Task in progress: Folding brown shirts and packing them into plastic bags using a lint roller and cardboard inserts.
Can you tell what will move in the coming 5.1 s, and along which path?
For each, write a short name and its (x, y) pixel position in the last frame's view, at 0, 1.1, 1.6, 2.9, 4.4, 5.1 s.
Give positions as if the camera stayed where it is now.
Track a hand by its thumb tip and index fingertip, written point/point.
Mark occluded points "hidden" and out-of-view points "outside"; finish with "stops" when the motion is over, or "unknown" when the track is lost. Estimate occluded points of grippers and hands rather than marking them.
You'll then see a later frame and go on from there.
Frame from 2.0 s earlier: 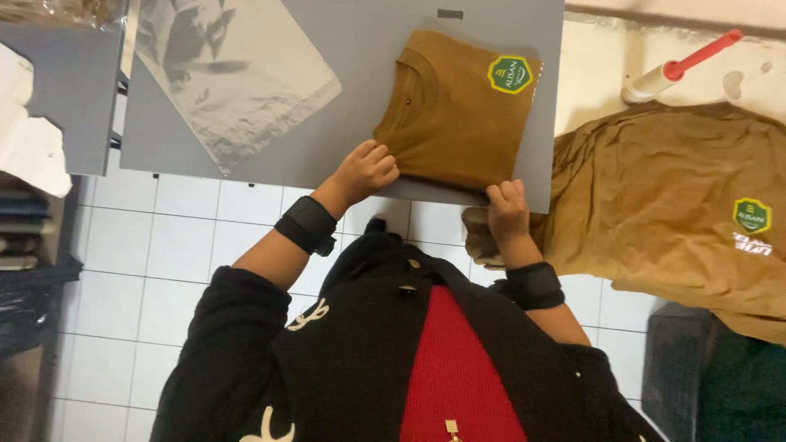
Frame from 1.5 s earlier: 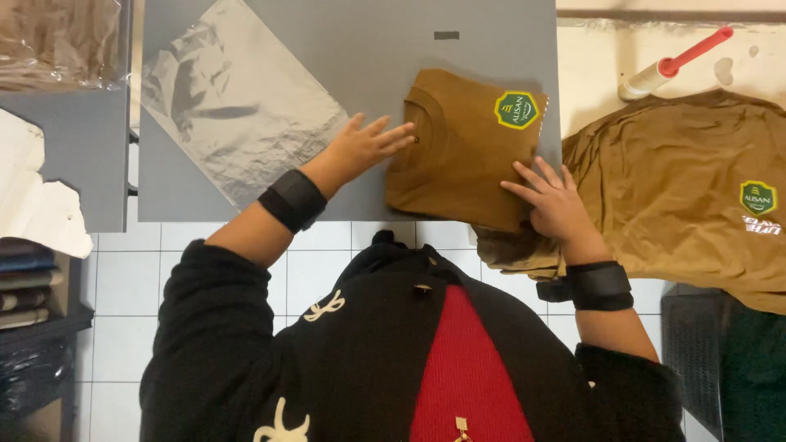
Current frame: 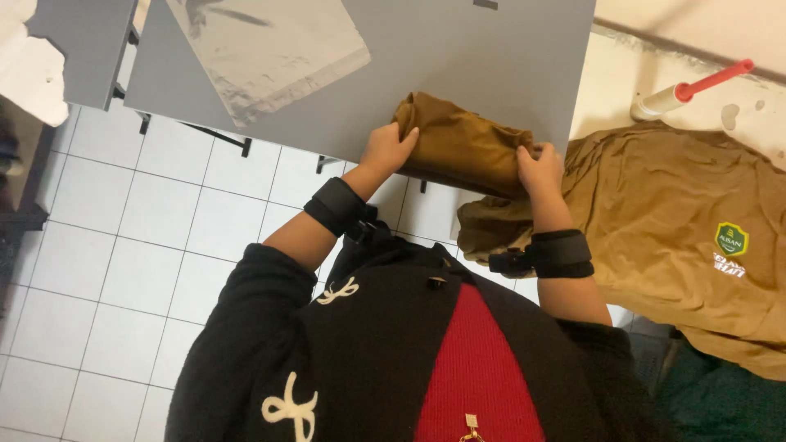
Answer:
folded brown shirt: (464, 146) (453, 158) (488, 195) (379, 184) (453, 137) (466, 136)
clear plastic bag: (268, 43) (268, 43) (303, 35) (278, 78) (396, 47) (396, 48)
left hand: (418, 131)/(402, 136) (430, 155)/(436, 129) (377, 137)/(376, 98) (351, 120)/(351, 114) (361, 130)/(374, 103) (356, 121)/(366, 92)
right hand: (521, 147)/(539, 145) (458, 210)/(514, 128) (502, 201)/(506, 178) (380, 175)/(390, 154) (436, 151)/(420, 129) (414, 169)/(396, 141)

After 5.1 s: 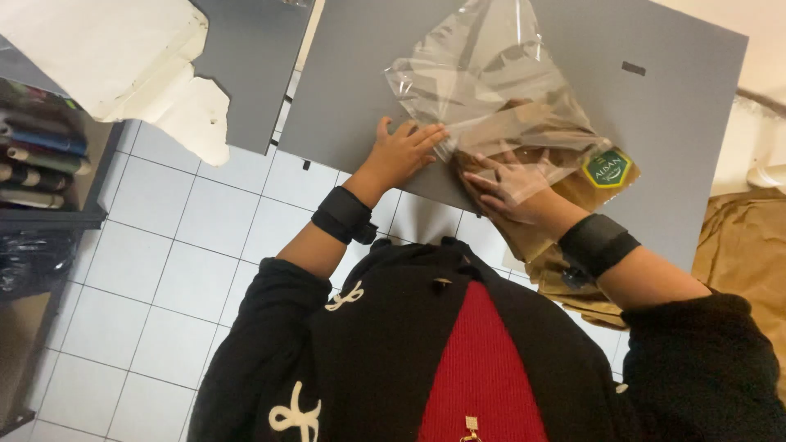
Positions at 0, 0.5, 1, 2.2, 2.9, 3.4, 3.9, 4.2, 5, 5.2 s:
folded brown shirt: (543, 174) (557, 172) (562, 172) (576, 172) (575, 174) (592, 172) (580, 181) (580, 190) (619, 143) (620, 112)
clear plastic bag: (494, 96) (509, 104) (514, 104) (535, 113) (543, 129) (575, 94) (582, 105) (584, 117) (538, 94) (538, 118)
left hand: (430, 155)/(446, 129) (425, 163)/(433, 131) (417, 138)/(414, 101) (436, 104)/(436, 87) (546, 68)/(557, 54) (509, 207)/(555, 173) (518, 199)/(551, 190) (517, 211)/(537, 209) (642, 93)/(626, 97) (597, 60)/(600, 66)
right hand: (485, 204)/(468, 175) (494, 201)/(476, 175) (485, 193)/(469, 169) (576, 144)/(582, 102) (566, 144)/(568, 99) (621, 209)/(631, 161) (569, 251)/(573, 206) (673, 198)/(672, 166) (584, 234)/(589, 184) (583, 181)/(591, 163)

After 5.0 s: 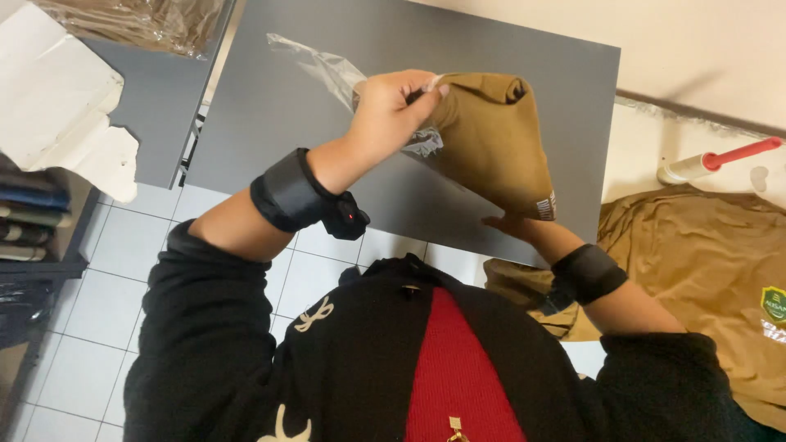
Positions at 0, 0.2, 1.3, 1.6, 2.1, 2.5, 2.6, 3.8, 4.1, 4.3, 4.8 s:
folded brown shirt: (473, 138) (464, 110) (398, 91) (399, 95) (403, 142) (398, 80) (400, 88) (414, 154) (419, 151) (421, 152) (415, 159)
clear plastic bag: (368, 98) (378, 118) (352, 130) (357, 139) (405, 115) (400, 68) (404, 79) (435, 161) (435, 158) (434, 157) (426, 160)
left hand: (440, 89)/(435, 94) (393, 64)/(403, 69) (284, 44)/(281, 13) (271, 12)/outside (303, 8)/outside unknown
right hand: (484, 228)/(479, 181) (473, 178)/(476, 161) (455, 142)/(575, 89) (464, 155)/(594, 121) (493, 128)/(545, 72) (507, 26)/(500, 21) unknown

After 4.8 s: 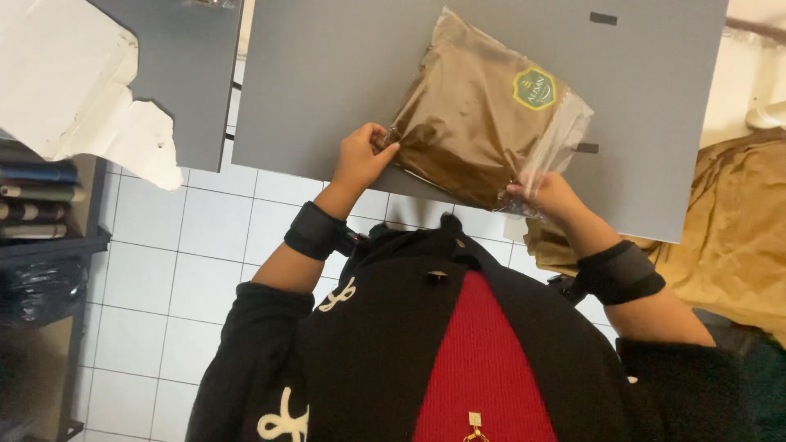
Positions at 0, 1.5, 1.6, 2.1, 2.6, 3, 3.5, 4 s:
folded brown shirt: (476, 120) (474, 133) (476, 127) (467, 149) (479, 131) (473, 137) (507, 106) (604, 1)
clear plastic bag: (489, 120) (493, 134) (500, 128) (483, 150) (499, 132) (495, 138) (531, 97) outside
left hand: (396, 144)/(382, 134) (409, 197)/(420, 185) (411, 179)/(422, 163) (420, 75)/(407, 59) (424, 51)/(413, 19) (531, 63)/(521, 43) outside outside
right hand: (511, 188)/(518, 193) (557, 167)/(548, 159) (572, 142)/(559, 133) (540, 111)/(535, 117) (593, 125)/(575, 138) (569, 219)/(540, 232) (613, 157)/(604, 152) (730, 56)/(720, 46)

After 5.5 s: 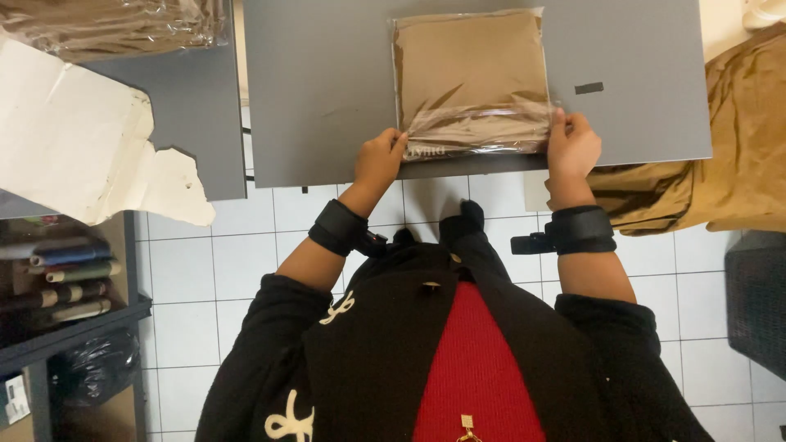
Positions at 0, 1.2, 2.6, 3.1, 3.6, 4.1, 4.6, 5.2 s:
folded brown shirt: (472, 83) (460, 78) outside outside outside outside outside outside
clear plastic bag: (472, 88) (461, 80) outside outside outside outside outside outside
left hand: (405, 133)/(401, 141) (416, 120)/(403, 123) (82, 161)/(100, 161) (76, 163)/(88, 163) (86, 165)/(96, 165) (88, 167)/(99, 168) (93, 165)/(96, 165) (17, 152)/(23, 157)
right hand: (558, 109)/(561, 125) (476, 150)/(475, 132) outside outside outside outside outside outside

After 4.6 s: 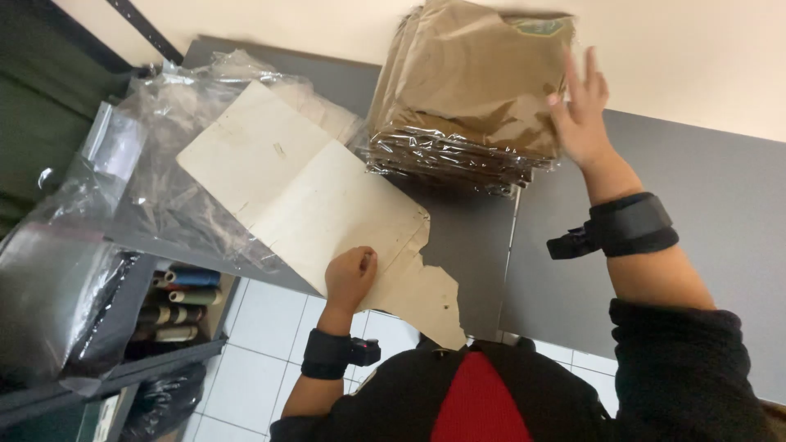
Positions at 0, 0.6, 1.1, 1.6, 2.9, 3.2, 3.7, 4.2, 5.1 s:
folded brown shirt: (479, 80) (445, 73) (426, 62) (415, 108) (415, 108) (415, 108) hidden hidden hidden
clear plastic bag: (479, 82) (445, 75) (430, 64) (418, 109) (418, 109) (418, 109) hidden hidden hidden
left hand: (375, 256)/(373, 254) (349, 243)/(350, 247) (385, 313)/(382, 312) (412, 315)/(411, 310) (498, 319)/(520, 279) (441, 295)/(452, 255) (515, 363)/(508, 322) outside/(484, 431) (653, 382)/(669, 371)
right hand: (549, 97)/(561, 59) (513, 61)/(524, 57) (458, 54)/(468, 48) (638, 251)/(653, 222) outside outside outside outside outside

